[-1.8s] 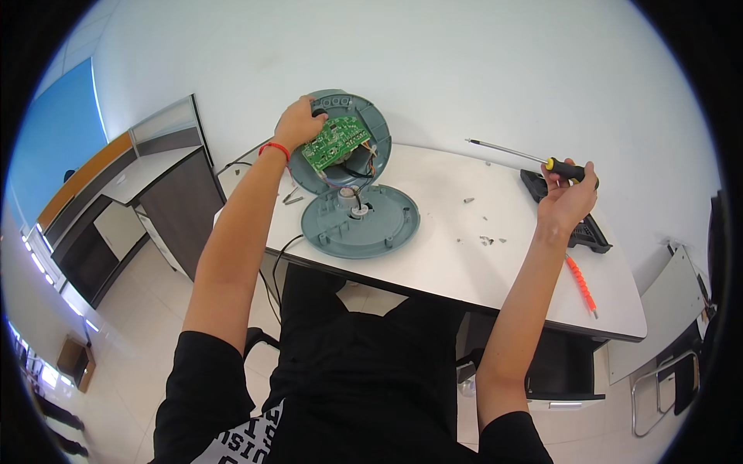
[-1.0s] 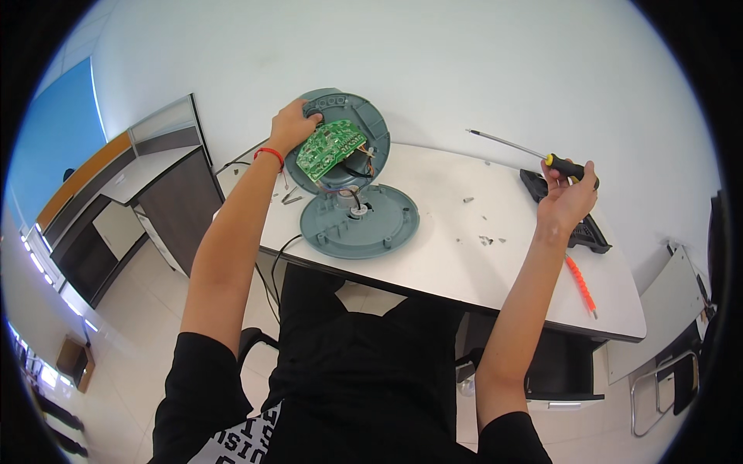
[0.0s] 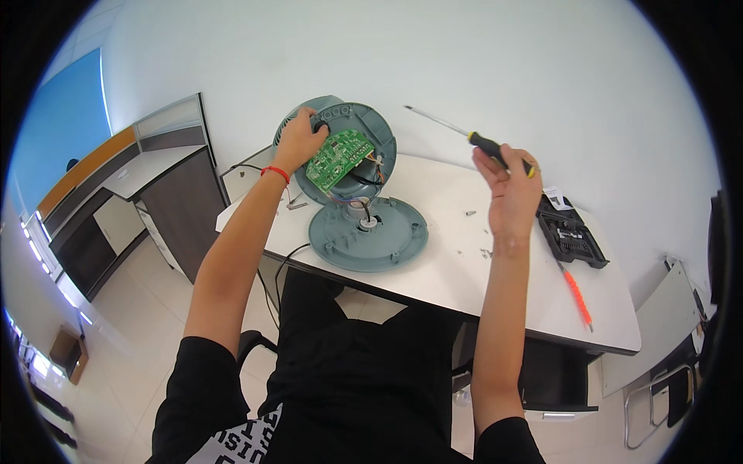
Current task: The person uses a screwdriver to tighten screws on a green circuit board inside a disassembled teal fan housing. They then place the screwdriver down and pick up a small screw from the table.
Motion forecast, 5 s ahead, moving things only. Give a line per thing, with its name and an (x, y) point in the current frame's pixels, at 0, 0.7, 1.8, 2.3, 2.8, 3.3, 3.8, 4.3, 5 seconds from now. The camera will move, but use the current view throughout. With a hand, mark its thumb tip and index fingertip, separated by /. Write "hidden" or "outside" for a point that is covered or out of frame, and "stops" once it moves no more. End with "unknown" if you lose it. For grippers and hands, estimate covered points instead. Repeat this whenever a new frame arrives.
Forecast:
black and yellow screwdriver: (475, 138) (419, 101) (408, 112) (404, 128) (388, 132) (395, 132) (412, 127) stops
left hand: (324, 127)/(313, 112) (325, 135)/(340, 127) (327, 133)/(342, 126) (336, 128)/(343, 109) (334, 128)/(325, 112) (332, 127)/(330, 105) (322, 128)/(341, 121) stops
right hand: (506, 147)/(512, 150) (447, 103)/(455, 104) (438, 118)/(444, 118) (429, 129)/(437, 129) (407, 134)/(414, 131) (419, 132)/(422, 132) (434, 131)/(438, 131) stops

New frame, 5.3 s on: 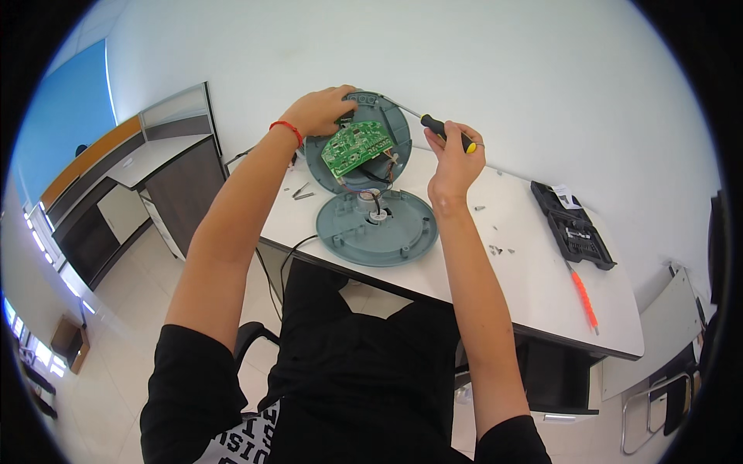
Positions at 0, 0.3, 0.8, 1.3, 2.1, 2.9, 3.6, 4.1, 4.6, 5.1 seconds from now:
left hand: (335, 122)/(353, 109) (341, 122)/(358, 104) (339, 133)/(350, 112) (329, 141)/(340, 120) (333, 140)/(342, 122) (333, 134)/(336, 110) (326, 137)/(322, 115) (340, 123)/(335, 104) (345, 120)/(335, 104) (347, 119)/(337, 102)

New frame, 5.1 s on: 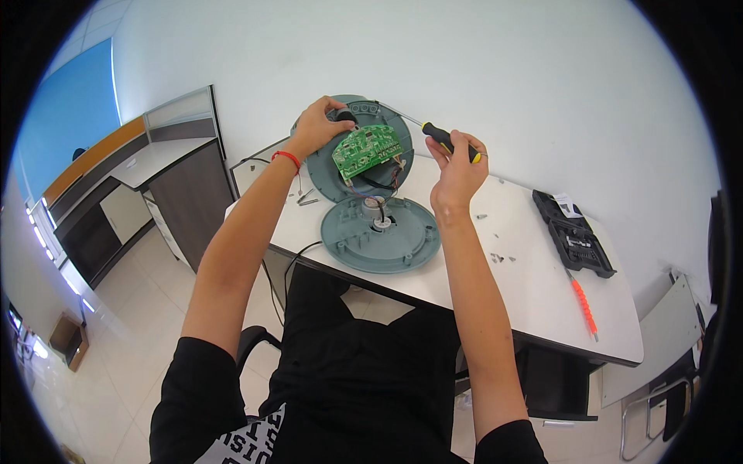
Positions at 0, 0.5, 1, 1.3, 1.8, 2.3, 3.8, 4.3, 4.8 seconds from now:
black and yellow screwdriver: (428, 129) (428, 129) (427, 129) (418, 130) (401, 131) (397, 131) (388, 131) stops
left hand: (351, 126)/(342, 110) (351, 124)/(330, 100) (347, 126)/(334, 112) (343, 123)/(337, 117) (348, 124)/(340, 112) stops
right hand: (456, 132)/(460, 136) (456, 132)/(460, 136) (456, 132)/(459, 136) (447, 132)/(450, 133) (425, 131)/(430, 131) (417, 132)/(427, 127) (402, 144)/(419, 126) (412, 145)/(421, 127) (408, 141)/(417, 127)

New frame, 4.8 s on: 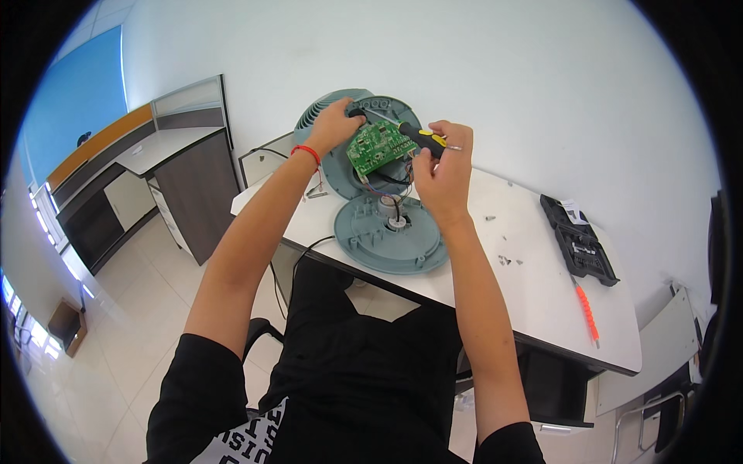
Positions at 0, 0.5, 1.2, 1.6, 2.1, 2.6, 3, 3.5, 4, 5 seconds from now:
right hand: (426, 140)/(435, 126) (420, 141)/(437, 127) (428, 140)/(449, 122) (424, 141)/(442, 126) (421, 138)/(435, 129) (415, 145)/(425, 136) (413, 146)/(427, 132) (414, 145)/(428, 134) (413, 140)/(428, 131) (444, 136)/(446, 138)

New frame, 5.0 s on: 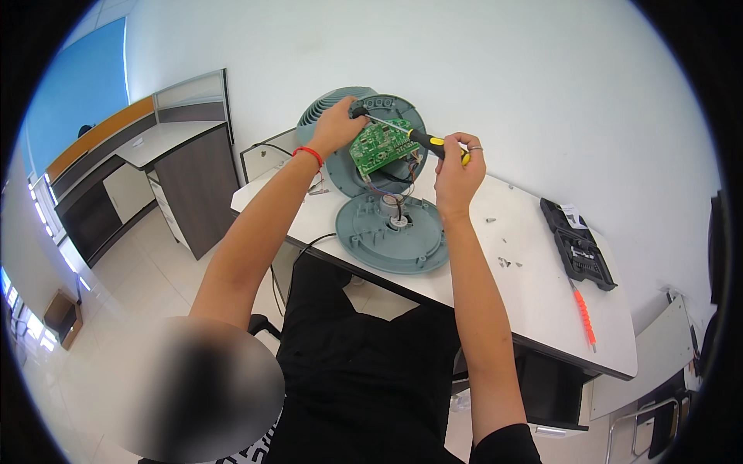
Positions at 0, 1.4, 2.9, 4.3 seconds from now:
black and yellow screwdriver: (414, 136) (473, 129) (463, 184) (440, 192)
left hand: (368, 118)/(354, 100) (368, 117)/(352, 101) (374, 274)/(391, 255) (372, 274)/(389, 254)
right hand: (448, 138)/(450, 139) (460, 143)/(455, 139) (452, 196)/(448, 186) (433, 199)/(436, 202)

